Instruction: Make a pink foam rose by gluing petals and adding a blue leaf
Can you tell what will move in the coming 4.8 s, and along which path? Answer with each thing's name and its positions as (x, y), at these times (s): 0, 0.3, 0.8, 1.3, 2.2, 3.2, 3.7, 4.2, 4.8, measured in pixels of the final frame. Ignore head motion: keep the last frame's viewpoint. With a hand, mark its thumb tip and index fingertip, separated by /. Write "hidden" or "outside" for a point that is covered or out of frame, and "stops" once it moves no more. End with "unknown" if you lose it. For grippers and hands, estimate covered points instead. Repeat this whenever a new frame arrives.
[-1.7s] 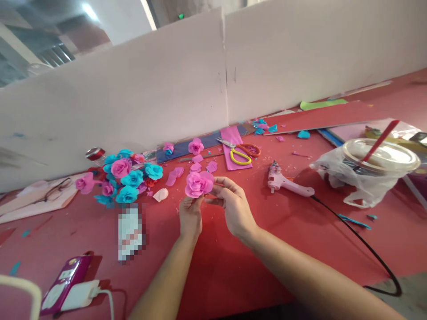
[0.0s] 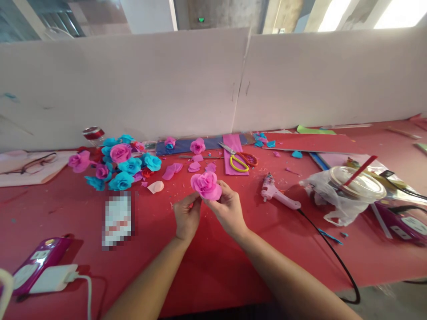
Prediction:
pink foam rose: (206, 185) (205, 189) (207, 189) (201, 177) (204, 190) (199, 196) (199, 193) (195, 193) (201, 202)
left hand: (202, 198)/(205, 197) (201, 200)/(204, 203) (206, 201)/(207, 209) (208, 195)/(213, 194) (203, 196)/(202, 184) (203, 207)/(195, 174) (205, 204)/(204, 193) (201, 196)/(202, 187) (200, 202)/(201, 199)
right hand: (205, 196)/(207, 199) (204, 199)/(205, 202) (206, 198)/(210, 205) (205, 191)/(203, 190) (211, 194)/(210, 203) (205, 197)/(202, 204) (205, 197)/(204, 206) (210, 200)/(204, 201) (211, 189)/(212, 197)

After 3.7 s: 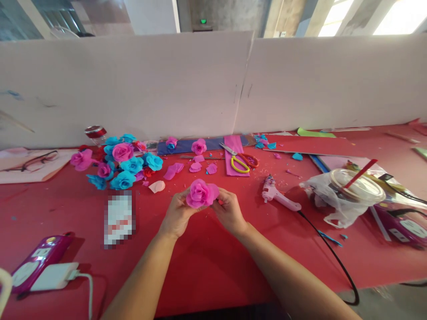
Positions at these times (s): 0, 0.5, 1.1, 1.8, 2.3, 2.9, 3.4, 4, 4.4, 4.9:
pink foam rose: (201, 193) (198, 193) (204, 202) (198, 185) (197, 182) (207, 186) (206, 192) (207, 192) (191, 178) (141, 173)
left hand: (207, 204)/(206, 193) (203, 196)/(204, 187) (202, 202)/(203, 200) (203, 193)/(201, 190) (205, 193)/(204, 188) (206, 198)/(206, 190) (207, 199)/(206, 191) (209, 199)/(206, 190) (196, 189)/(194, 188) (152, 176)/(155, 179)
right hand: (208, 197)/(206, 206) (212, 200)/(206, 201) (214, 189)/(214, 197) (212, 191)/(210, 194) (207, 194)/(206, 190) (213, 194)/(209, 193) (215, 196)/(208, 198) (214, 198)/(207, 199) (204, 201)/(197, 196) (201, 187)/(199, 187)

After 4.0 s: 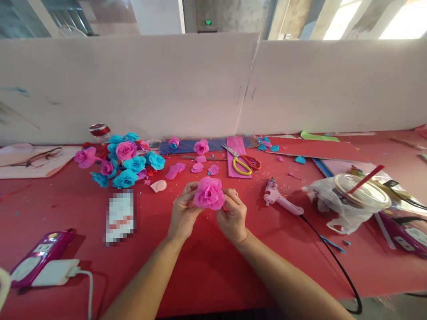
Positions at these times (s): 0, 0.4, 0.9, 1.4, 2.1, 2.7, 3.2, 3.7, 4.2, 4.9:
pink foam rose: (209, 193) (194, 179) (144, 172) (143, 174) (189, 178) (198, 184) (198, 186) (197, 186) (200, 185) (203, 188)
pink foam petal: (173, 172) (173, 172) (173, 172) (173, 168) (207, 205) (213, 199) (215, 208) stops
pink hot glue gun: (280, 200) (280, 200) (280, 200) (280, 200) (280, 200) (280, 200) (280, 200) (275, 198) (232, 220) (234, 216)
left hand: (211, 201)/(208, 191) (198, 190)/(196, 189) (154, 176)/(157, 178) (150, 179)/(156, 181) (207, 196)/(206, 189) (214, 202)/(209, 198) (213, 204)/(208, 202) (207, 203)/(203, 203) (206, 206)/(205, 203) (205, 211)/(205, 204)
right hand: (216, 199)/(209, 200) (206, 202)/(199, 197) (203, 187)/(200, 188) (174, 171)/(170, 171) (208, 195)/(201, 190) (225, 202)/(226, 196) (249, 204)/(245, 193) (274, 204)/(274, 198) (234, 227)/(240, 231) (236, 224)/(253, 230)

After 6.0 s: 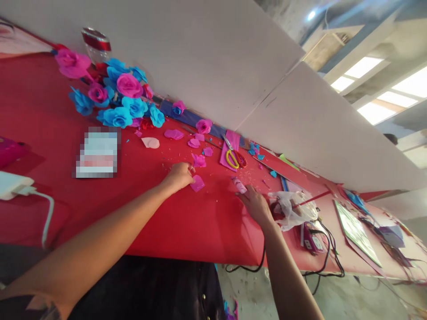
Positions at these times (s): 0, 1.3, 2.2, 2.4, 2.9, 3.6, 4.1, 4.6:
pink foam rose: (199, 161) (201, 162) (200, 151) (201, 154) (203, 156) (206, 159) stops
pink foam petal: (197, 183) (232, 158) (224, 160) (224, 160) (223, 160) (223, 159) hidden hidden
pink hot glue gun: (240, 188) (251, 193) stops
left hand: (193, 182)/(195, 175) (201, 165)/(198, 170) (209, 164)/(205, 161) (209, 165)/(207, 161) (210, 166)/(208, 162) (202, 169)/(201, 168) (201, 166)/(200, 169) (204, 167)/(205, 166)
right hand: (240, 195)/(242, 195) (238, 160)/(235, 161) (230, 162)/(224, 162) (230, 162)/(223, 159) (228, 162)/(222, 158) (227, 163)/(219, 159) (221, 168)/(219, 162) (214, 164)/(213, 164)

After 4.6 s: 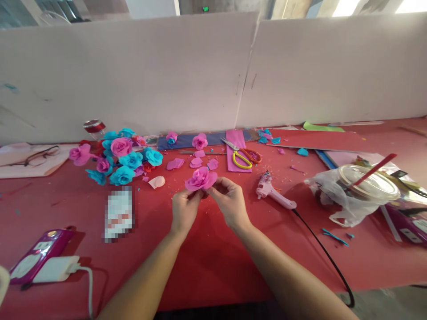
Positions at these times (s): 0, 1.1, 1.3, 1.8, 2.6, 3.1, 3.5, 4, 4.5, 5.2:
pink foam rose: (201, 180) (196, 181) (192, 173) (202, 178) (202, 189) (203, 190) (197, 180) (196, 175) (196, 176) (201, 178)
right hand: (206, 186)/(207, 185) (213, 183)/(216, 164) (214, 180)/(212, 180) (209, 183)/(217, 183) (217, 181)/(215, 191) (215, 182)/(216, 190) (208, 191)/(204, 186) (203, 191)/(201, 191) (203, 194)/(198, 194) (209, 188)/(207, 190)

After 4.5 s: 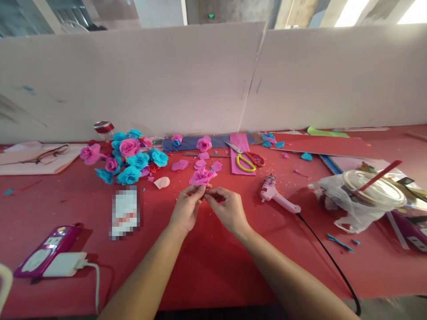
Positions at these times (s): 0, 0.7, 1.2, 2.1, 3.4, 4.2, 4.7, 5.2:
pink foam rose: (202, 178) (208, 180) (206, 179) (211, 185) (201, 178) (204, 182) (205, 183) (200, 190)
left hand: (206, 187)/(207, 186) (212, 190)/(212, 186) (210, 189)/(210, 189) (194, 184)/(195, 182) (207, 188)/(205, 190) (209, 192)/(206, 191) (208, 193)/(204, 195) (206, 198)/(202, 197)
right hand: (209, 196)/(204, 196) (215, 190)/(213, 191) (212, 189)/(214, 188) (213, 192)/(214, 187) (215, 190)/(215, 189) (215, 194)/(210, 194) (216, 192)/(214, 194) (209, 199)/(207, 195)

